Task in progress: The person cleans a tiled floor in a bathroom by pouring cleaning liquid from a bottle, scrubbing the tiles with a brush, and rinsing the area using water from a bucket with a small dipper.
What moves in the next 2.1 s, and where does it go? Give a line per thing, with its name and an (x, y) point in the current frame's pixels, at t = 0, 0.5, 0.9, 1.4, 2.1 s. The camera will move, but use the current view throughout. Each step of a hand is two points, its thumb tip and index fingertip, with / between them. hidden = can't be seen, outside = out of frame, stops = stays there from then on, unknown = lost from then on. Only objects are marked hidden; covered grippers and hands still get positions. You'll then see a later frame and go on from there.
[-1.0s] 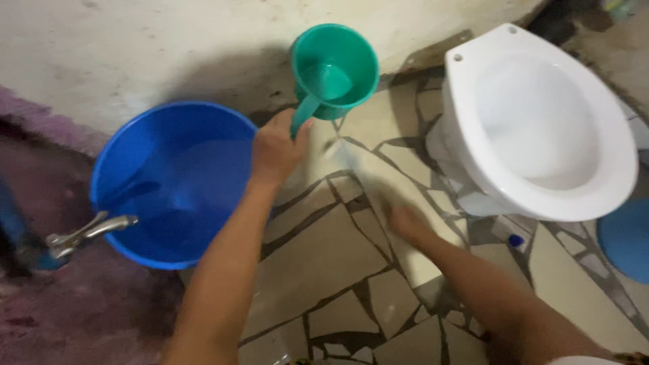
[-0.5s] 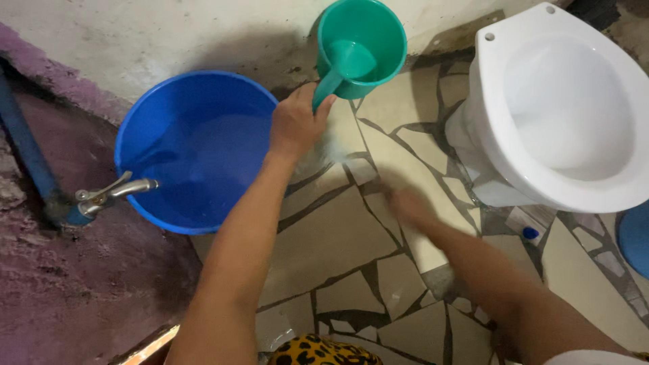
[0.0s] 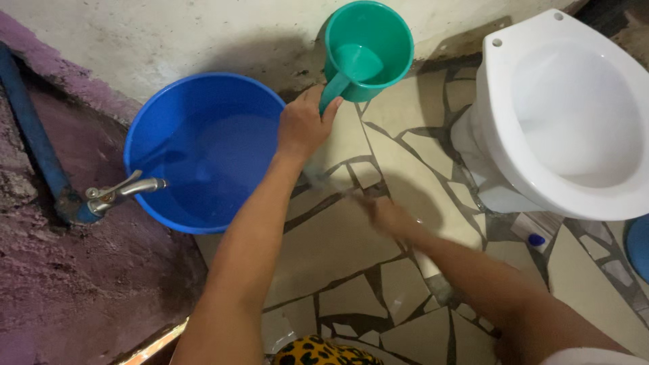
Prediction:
green plastic dipper: (368, 51) (370, 46) (301, 61) (227, 150) (132, 72)
pale blue scrub brush: (333, 187) (359, 136) (401, 132) (383, 137) (382, 146)
left hand: (339, 100)/(324, 93) (335, 102)/(320, 92) (245, 101)/(230, 102) (248, 189)/(246, 184) (68, 79)/(70, 95)
right hand: (364, 202)/(371, 205) (376, 159)/(378, 165) (420, 175)/(418, 153) (401, 187)/(398, 164) (404, 191)/(400, 167)

